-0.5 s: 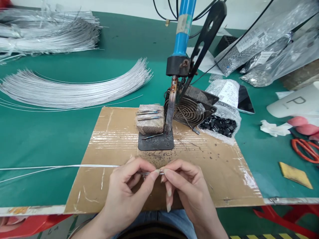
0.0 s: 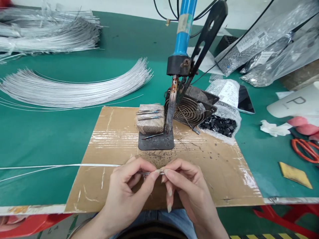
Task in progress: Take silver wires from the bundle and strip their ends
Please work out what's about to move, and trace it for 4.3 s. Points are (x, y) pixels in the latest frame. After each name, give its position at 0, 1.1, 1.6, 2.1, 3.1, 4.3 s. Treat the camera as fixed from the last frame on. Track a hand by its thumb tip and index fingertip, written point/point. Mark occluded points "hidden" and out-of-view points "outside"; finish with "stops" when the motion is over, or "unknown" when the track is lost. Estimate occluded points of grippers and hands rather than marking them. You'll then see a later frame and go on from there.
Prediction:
pair of thin silver wires: (77, 165) (49, 173) (73, 170) (51, 175) (72, 168) (71, 168)
left hand: (154, 171)/(155, 180) (159, 171)/(159, 177) (166, 171)/(160, 174) (152, 170)/(154, 177) (151, 169)/(152, 176) (150, 168)/(152, 174)

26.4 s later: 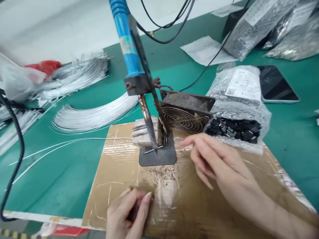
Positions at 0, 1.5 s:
right hand: (194, 139)/(185, 152) (306, 207)/(240, 205)

